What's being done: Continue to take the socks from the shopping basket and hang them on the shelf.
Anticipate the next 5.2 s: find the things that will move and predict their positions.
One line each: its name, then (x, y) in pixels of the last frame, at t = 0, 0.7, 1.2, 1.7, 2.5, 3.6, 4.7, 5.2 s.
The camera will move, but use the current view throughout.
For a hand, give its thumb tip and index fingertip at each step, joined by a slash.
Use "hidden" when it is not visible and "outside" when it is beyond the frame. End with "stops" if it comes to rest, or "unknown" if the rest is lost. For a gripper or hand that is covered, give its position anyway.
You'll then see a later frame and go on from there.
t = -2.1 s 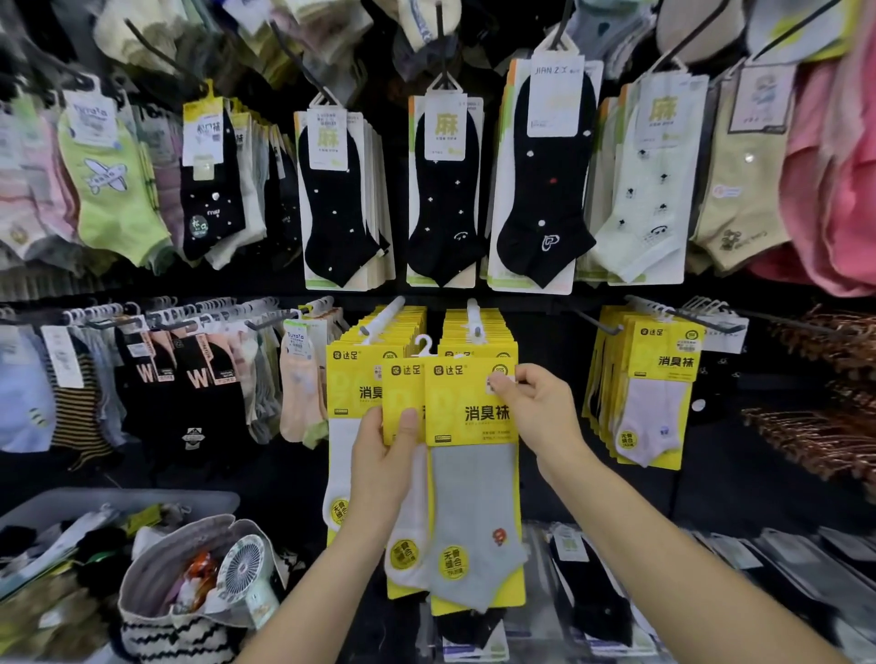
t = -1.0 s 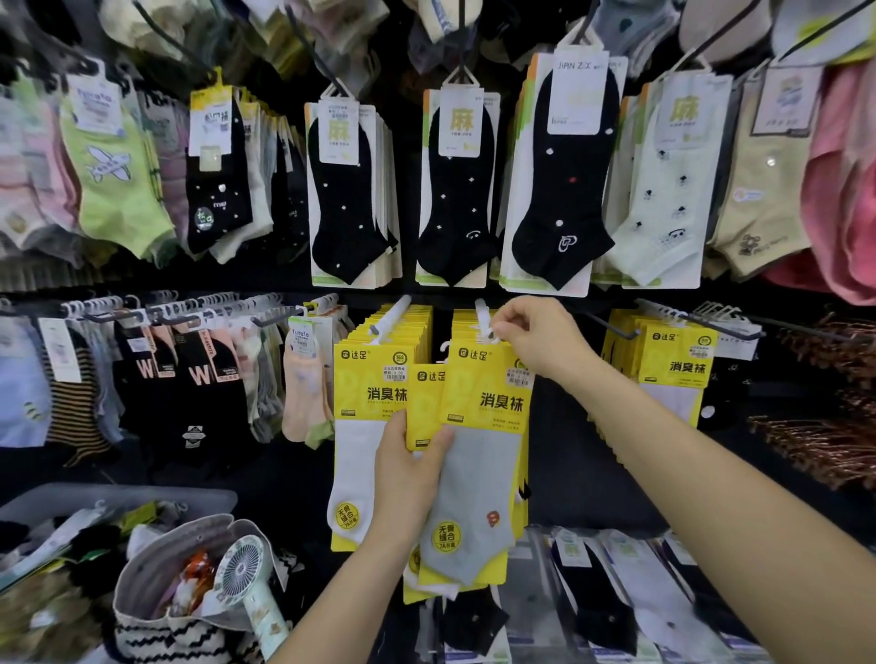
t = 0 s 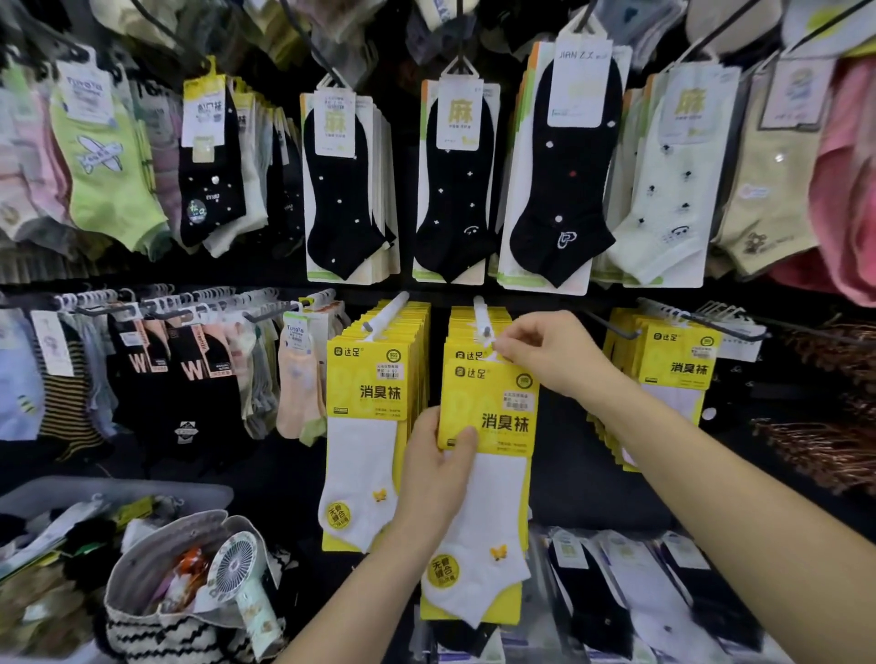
white butterfly socks on yellow card: (479, 486) (485, 455) (478, 444) (478, 441) (470, 406) (470, 406) (470, 406) hidden
white butterfly socks on yellow card: (398, 431) hidden hidden hidden hidden outside (521, 582) (501, 465)
left hand: (469, 422)/(468, 410) (472, 373)/(437, 341) (465, 347)/(458, 328) (464, 442)/(447, 415) outside outside (474, 467)/(474, 451) (372, 363)/(374, 357)
right hand: (492, 336)/(494, 347) (503, 362)/(519, 334) (490, 367)/(496, 341) (500, 461)/(520, 416) outside outside (521, 444)/(529, 453) (514, 337)/(510, 357)

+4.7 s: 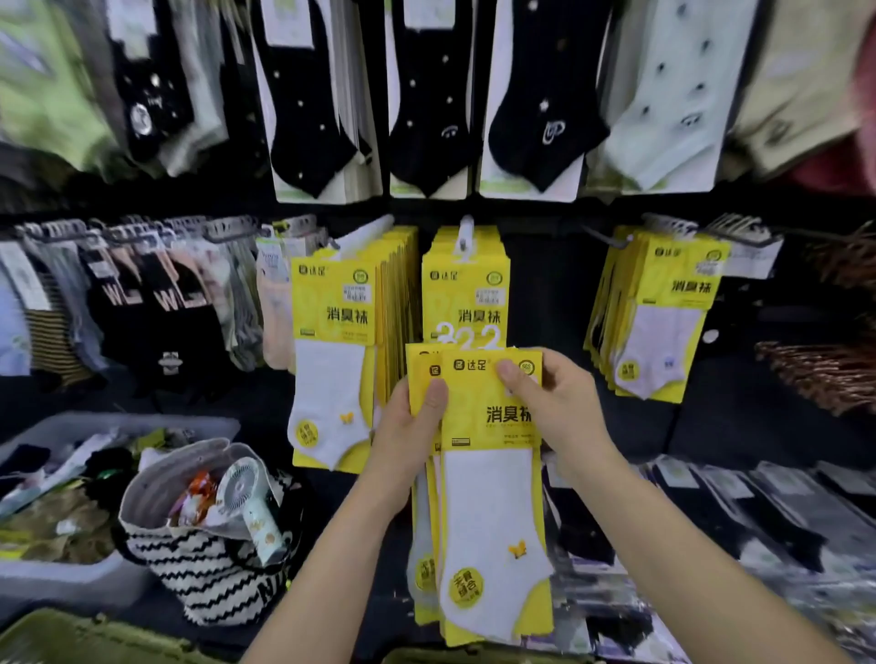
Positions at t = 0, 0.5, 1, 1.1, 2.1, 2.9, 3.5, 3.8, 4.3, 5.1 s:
white butterfly socks on yellow card: (493, 493) (476, 384) (473, 390) (475, 388) hidden hidden hidden hidden hidden hidden
pale pink socks on yellow card: hidden (373, 394) (370, 412) (372, 410) (473, 415) (476, 371) hidden hidden hidden hidden
grey socks on yellow card: hidden (316, 440) (310, 451) (312, 450) (393, 419) (378, 412) (482, 402) (463, 407) (463, 408) (463, 370)
black socks on yellow card: hidden hidden hidden hidden hidden hidden (410, 415) (402, 424) (398, 429) (372, 412)
left hand: (444, 383)/(450, 370) (330, 276)/(337, 272) (337, 294)/(343, 287) (342, 293)/(347, 287) (375, 304)/(386, 308) (365, 303)/(373, 296) (397, 306)/(406, 303) (419, 313)/(411, 298) (427, 336)/(424, 318) (343, 315)/(353, 298)
right hand: (497, 362)/(505, 370) (493, 248)/(488, 271) (484, 266)/(486, 288) (482, 264)/(491, 288) (504, 279)/(507, 288) (496, 274)/(520, 284) (502, 277)/(503, 276) (479, 275)/(487, 282) (471, 256)/(470, 268) (465, 253)/(469, 246)

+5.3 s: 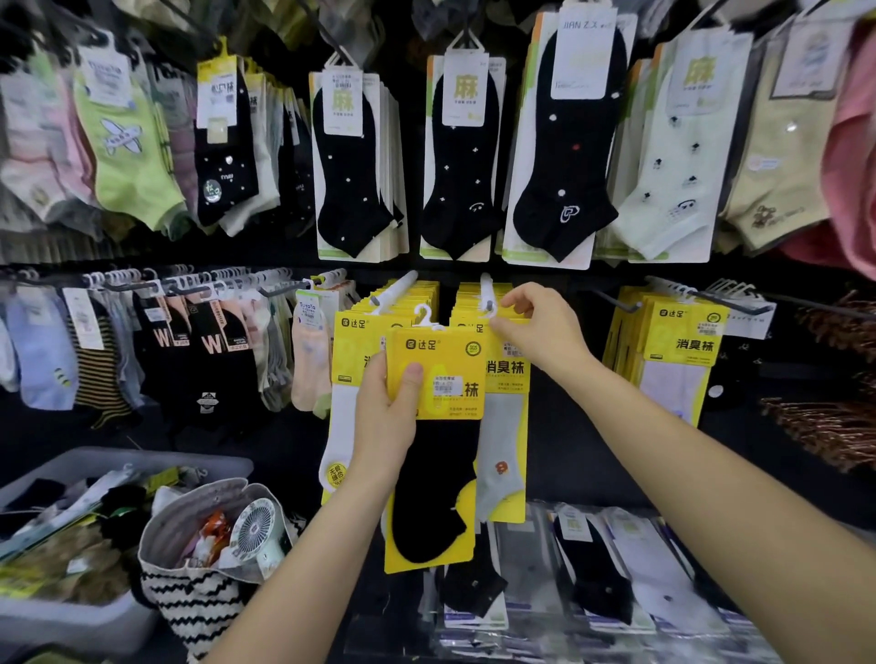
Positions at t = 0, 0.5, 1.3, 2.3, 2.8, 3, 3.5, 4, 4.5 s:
grey socks on yellow card: (502, 424) (519, 459) hidden hidden hidden hidden hidden hidden hidden
black socks on yellow card: (434, 449) (463, 458) (490, 422) (495, 420) (495, 420) (495, 420) (495, 420) (489, 419) (483, 420)
grey socks on yellow card: hidden (433, 357) (399, 461) (484, 459) (637, 433) (634, 437) (611, 419) (608, 397) (608, 397)
left hand: (416, 362)/(422, 351) (464, 371)/(451, 361) (379, 377)/(386, 364) (475, 373)/(477, 365) (529, 365)/(487, 327) (538, 385)/(460, 325) (530, 398)/(449, 325) (497, 350)/(470, 333) (453, 325)/(481, 336)
right hand: (498, 306)/(503, 304) (490, 329)/(489, 337) (485, 288)/(481, 303) (533, 354)/(527, 345) (681, 337)/(671, 342) (668, 334)/(662, 342) (651, 342)/(643, 343) (527, 385)/(527, 361) (507, 361)/(524, 331)

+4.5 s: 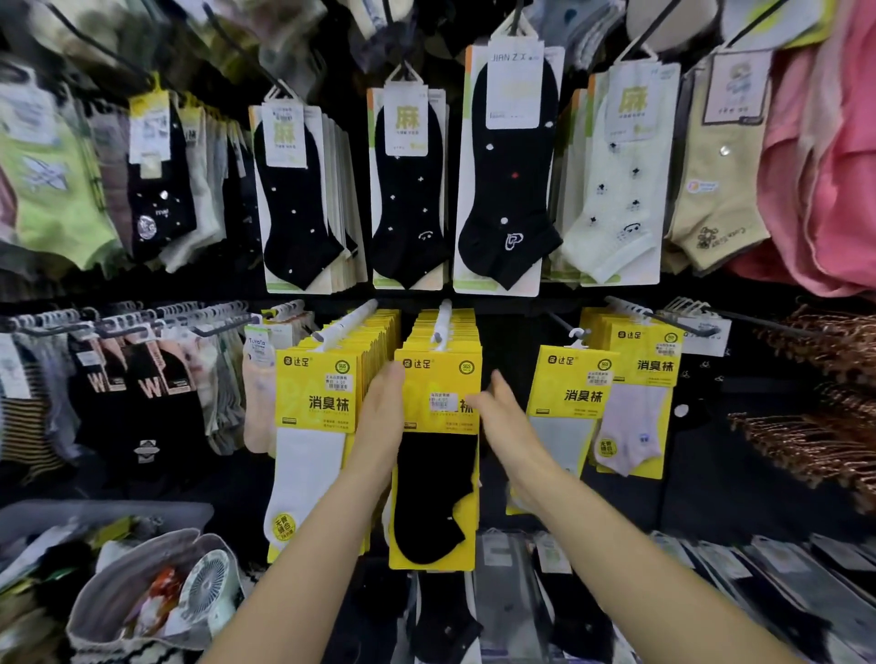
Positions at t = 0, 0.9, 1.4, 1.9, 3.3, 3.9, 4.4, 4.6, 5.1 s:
grey socks on yellow card: hidden hidden hidden outside outside outside outside outside (642, 479)
black socks on yellow card: hidden hidden hidden hidden hidden hidden outside (503, 604) (522, 482)
left hand: (401, 360)/(431, 369) (399, 418)/(407, 407) (559, 459)/(540, 413) outside outside outside outside (534, 621)/(519, 583) (502, 392)/(468, 370)
right hand: (459, 394)/(479, 361) (435, 475)/(463, 413) (608, 468)/(613, 440) outside outside outside outside (592, 616)/(590, 606) (623, 381)/(619, 379)

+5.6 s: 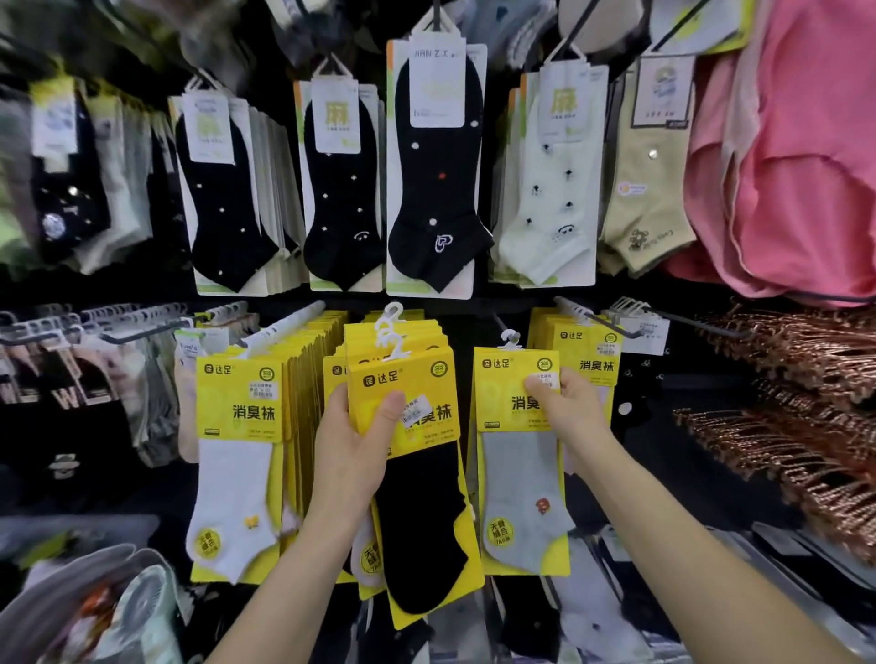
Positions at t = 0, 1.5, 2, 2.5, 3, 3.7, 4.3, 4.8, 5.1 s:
black socks on yellow card: (416, 486) (511, 443) hidden hidden hidden hidden hidden hidden hidden
cream socks on yellow card: hidden (444, 507) (520, 497) (490, 497) (507, 477) (504, 452) hidden hidden hidden
lilac socks on yellow card: hidden (394, 571) (445, 502) (423, 483) (447, 513) (425, 512) (486, 517) (498, 455) (515, 450)
lilac socks on yellow card: hidden hidden hidden hidden hidden hidden (442, 395) (416, 500) (398, 509)
lilac socks on yellow card: hidden hidden hidden hidden hidden hidden (435, 366) (391, 373) (371, 376)
left hand: (397, 391)/(384, 379) (413, 413)/(413, 394) (431, 405)/(444, 395) (458, 421)/(435, 400) (453, 434)/(453, 420) (419, 425)/(412, 411) (452, 422)/(459, 414) (376, 432)/(395, 425) (360, 431)/(377, 428)
right hand: (526, 376)/(526, 379) (532, 355)/(551, 354) (530, 379)/(536, 376) (508, 371)/(519, 378) (527, 337)/(524, 343) (450, 364)/(483, 357) (500, 375)/(499, 379) (525, 320)/(522, 328) (517, 329)/(515, 336)

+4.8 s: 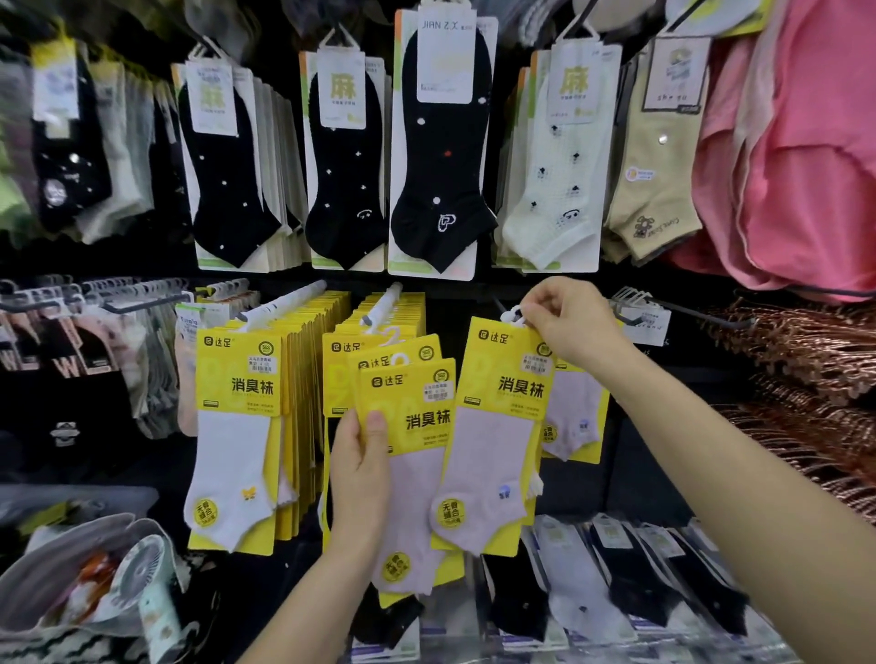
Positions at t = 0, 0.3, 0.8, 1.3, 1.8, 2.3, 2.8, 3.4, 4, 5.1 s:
lilac socks on yellow card: (493, 435) (510, 431) (530, 480) hidden hidden hidden hidden hidden hidden hidden
lilac socks on yellow card: (411, 476) (392, 484) (473, 485) (505, 438) (513, 434) hidden hidden hidden hidden hidden
lilac socks on yellow card: (390, 353) (370, 355) (429, 383) (411, 457) (437, 463) (504, 450) (495, 414) (492, 464) stops
left hand: (373, 409)/(392, 402) (357, 407)/(374, 405) (458, 401)/(451, 392) (386, 412)/(394, 416) (421, 408)/(428, 413) (496, 392)/(498, 393) (481, 433)/(457, 405) outside outside outside
right hand: (525, 304)/(522, 311) (517, 313)/(515, 320) (486, 355)/(491, 365) (524, 309)/(524, 316) (518, 299)/(519, 305) (523, 301)/(527, 320) (510, 306)/(513, 320) (547, 662)/outside outside outside

